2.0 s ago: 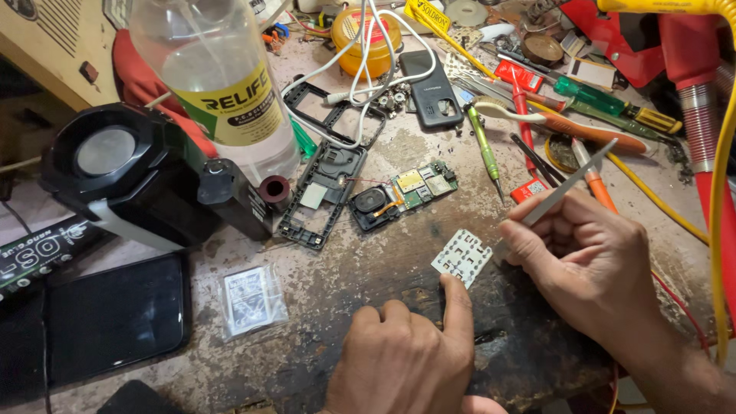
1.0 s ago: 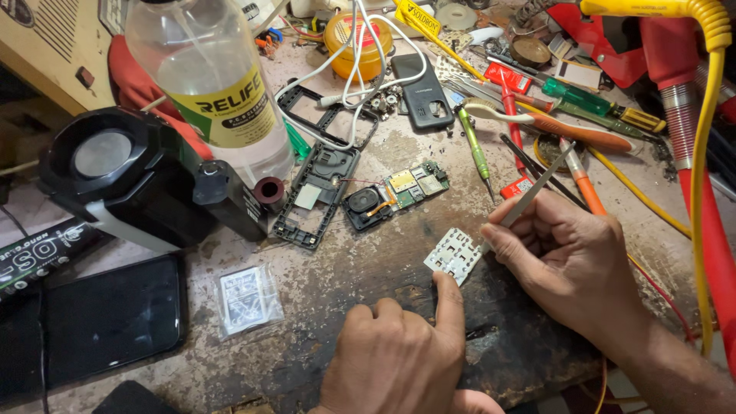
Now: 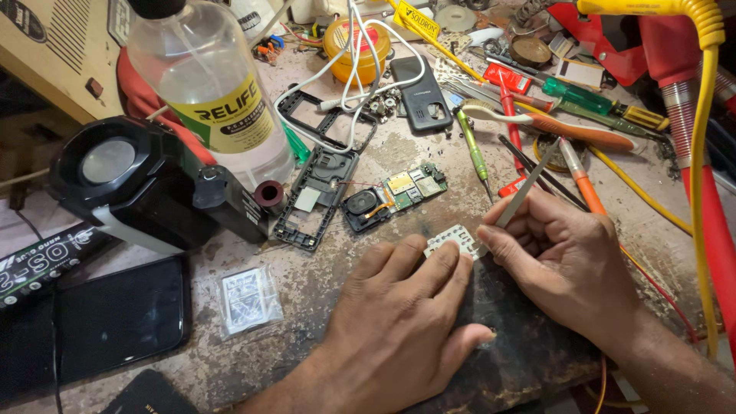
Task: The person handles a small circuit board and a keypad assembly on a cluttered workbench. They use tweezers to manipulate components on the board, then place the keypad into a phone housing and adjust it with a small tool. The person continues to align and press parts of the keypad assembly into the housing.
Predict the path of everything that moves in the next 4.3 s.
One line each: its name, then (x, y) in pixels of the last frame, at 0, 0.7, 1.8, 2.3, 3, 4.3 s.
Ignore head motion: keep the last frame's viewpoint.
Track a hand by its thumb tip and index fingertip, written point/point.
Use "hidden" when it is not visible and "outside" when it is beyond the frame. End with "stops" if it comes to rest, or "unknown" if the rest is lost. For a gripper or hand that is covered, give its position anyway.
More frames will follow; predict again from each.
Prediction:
left hand: (487, 337)/(462, 252) (489, 349)/(454, 254) (490, 352)/(455, 253) (491, 350)/(454, 252) (489, 352)/(453, 254) (491, 357)/(453, 253)
right hand: (488, 235)/(488, 225) (488, 238)/(489, 230) (489, 238)/(490, 227) (484, 235)/(485, 225) (488, 226)/(487, 215) (479, 224)/(481, 211)

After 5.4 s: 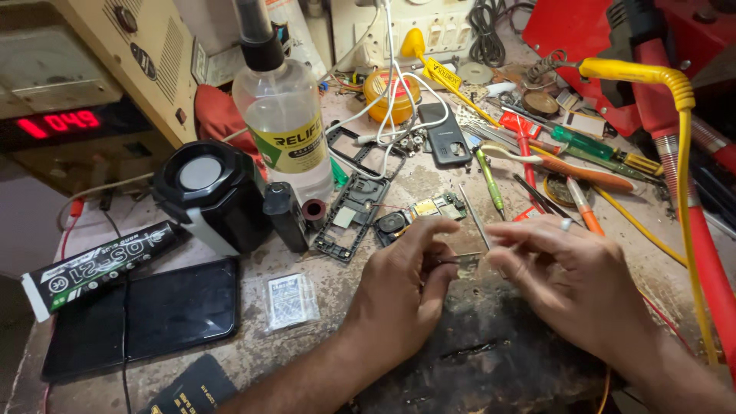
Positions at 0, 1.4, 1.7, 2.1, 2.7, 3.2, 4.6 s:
keypad dome membrane sheet: (462, 255) (480, 214) (471, 226) (459, 224) (448, 236) (448, 235) (442, 238)
phone circuit board with screen and speaker: (420, 215) (419, 225) (419, 234) (418, 236) (419, 242) stops
left hand: (451, 271)/(451, 229) (421, 211)/(417, 215) (438, 240)/(419, 218) (432, 277)/(412, 217) (421, 270)/(413, 220) (419, 265)/(413, 224) (429, 253)/(415, 209)
right hand: (497, 258)/(494, 228) (504, 221)/(501, 215) (496, 230)/(491, 220) (484, 226)/(478, 224) (470, 233)/(462, 213) (470, 230)/(465, 211) (458, 233)/(460, 213)

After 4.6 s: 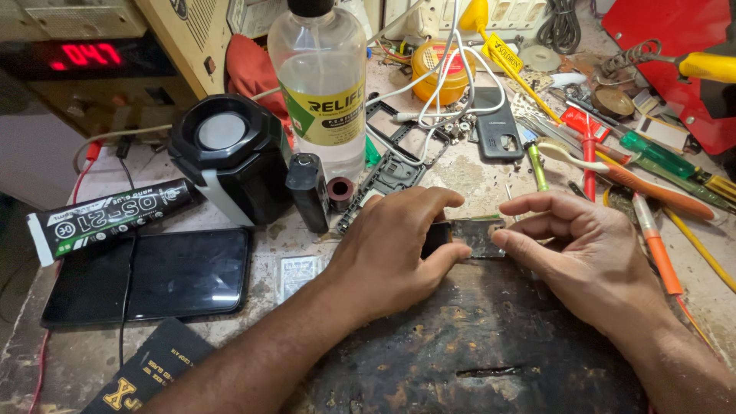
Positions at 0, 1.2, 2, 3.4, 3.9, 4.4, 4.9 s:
left hand: (466, 255)/(456, 202) (464, 236)/(452, 215) (461, 238)/(454, 221) (466, 235)/(456, 222) (466, 236)/(457, 222) (466, 235)/(456, 219) (468, 240)/(464, 222)
right hand: (499, 236)/(504, 213) (506, 243)/(504, 213) (504, 241)/(506, 207) (494, 232)/(501, 208) (493, 231)/(498, 213) (493, 229)/(496, 211) (489, 238)/(479, 227)

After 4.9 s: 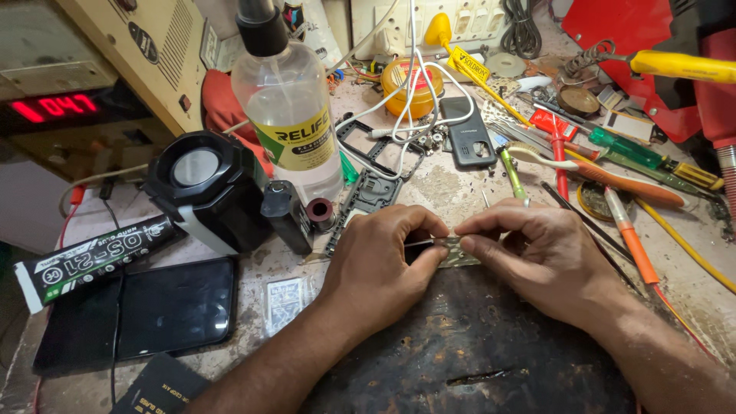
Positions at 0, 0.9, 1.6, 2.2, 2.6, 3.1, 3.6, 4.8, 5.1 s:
keypad dome membrane sheet: (457, 250) (478, 236) (493, 211) (483, 210) (477, 217) (475, 218) stops
phone circuit board with screen and speaker: (437, 250) (451, 229) (469, 198) (462, 195) (454, 200) stops
left hand: (445, 251)/(440, 233) (431, 194)/(394, 156) (455, 247)/(445, 256) (488, 242)/(488, 235) (457, 220)/(466, 234) (452, 218)/(462, 236) (449, 215)/(459, 236) (463, 228)/(461, 233) (459, 230)/(452, 238)
right hand: (467, 247)/(458, 236) (495, 227)/(484, 218) (519, 200)/(508, 196) (511, 205)/(499, 200) (502, 208)/(490, 206) (496, 215)/(487, 205) (489, 220)/(483, 209) (483, 222)/(479, 209) (507, 202)/(478, 207)

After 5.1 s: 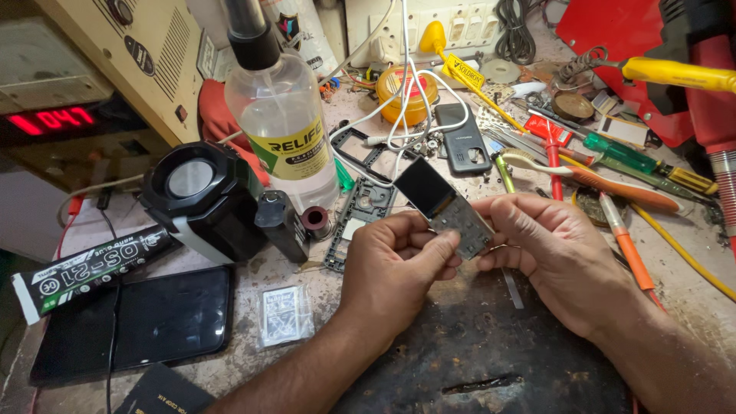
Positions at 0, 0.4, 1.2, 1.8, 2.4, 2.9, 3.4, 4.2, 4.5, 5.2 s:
keypad dome membrane sheet: (463, 227) (475, 241) (472, 254) (467, 247) (468, 243) (459, 238) (455, 237) (449, 229) (454, 237) (453, 235)
phone circuit board with screen and speaker: (443, 207) (462, 215) (464, 225) (463, 219) (464, 215) (456, 211) (453, 210) (445, 201) (449, 210) (452, 208)
left hand: (452, 237)/(445, 245) (470, 247)/(464, 253) (461, 237)/(460, 253) (458, 233)/(450, 251) (459, 231)/(456, 243) (452, 228)/(449, 231) (450, 227)/(444, 240) (449, 234)/(447, 224) (454, 239)/(443, 228) (451, 244)/(447, 217)
right hand: (499, 209)/(471, 214) (490, 221)/(487, 227) (488, 227)/(480, 224) (479, 237)/(472, 228) (485, 232)/(479, 222) (480, 232)/(466, 217) (481, 248)/(470, 221) (486, 241)/(465, 214) (473, 226)/(458, 232) (466, 246)/(456, 227)

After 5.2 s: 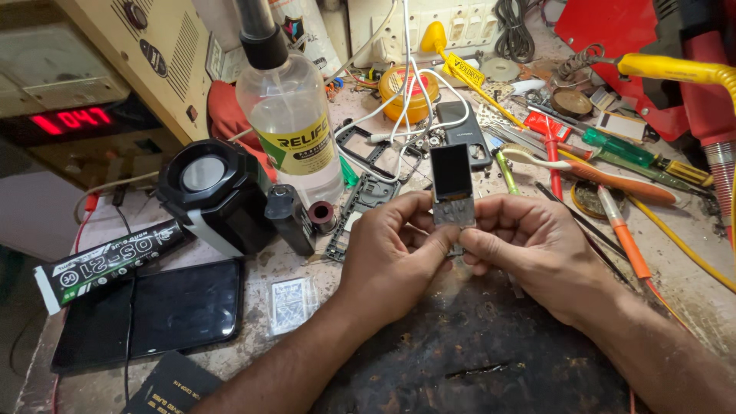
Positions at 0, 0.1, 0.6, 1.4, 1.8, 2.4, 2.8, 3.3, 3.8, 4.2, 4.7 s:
phone circuit board with screen and speaker: (454, 200) (455, 202) (449, 204) (459, 198) (452, 201) (449, 222) (444, 223) (456, 251) (457, 258) (437, 233) (431, 229)
left hand: (454, 234)/(449, 209) (459, 236)/(459, 209) (457, 224)/(457, 225) (455, 252)/(465, 210) (465, 229)/(428, 195) (457, 237)/(439, 176) (454, 242)/(431, 181) (450, 232)/(488, 218) (456, 241)/(492, 220) (431, 214)/(445, 199) (424, 213)/(419, 195)
right hand: (469, 236)/(459, 219) (471, 237)/(458, 223) (469, 241)/(459, 230) (480, 234)/(467, 221) (469, 239)/(455, 213) (466, 242)/(500, 194) (494, 228)/(499, 199) (503, 210)/(493, 189) (504, 215)/(496, 199) (486, 234)/(506, 217) (438, 286)/(466, 232)

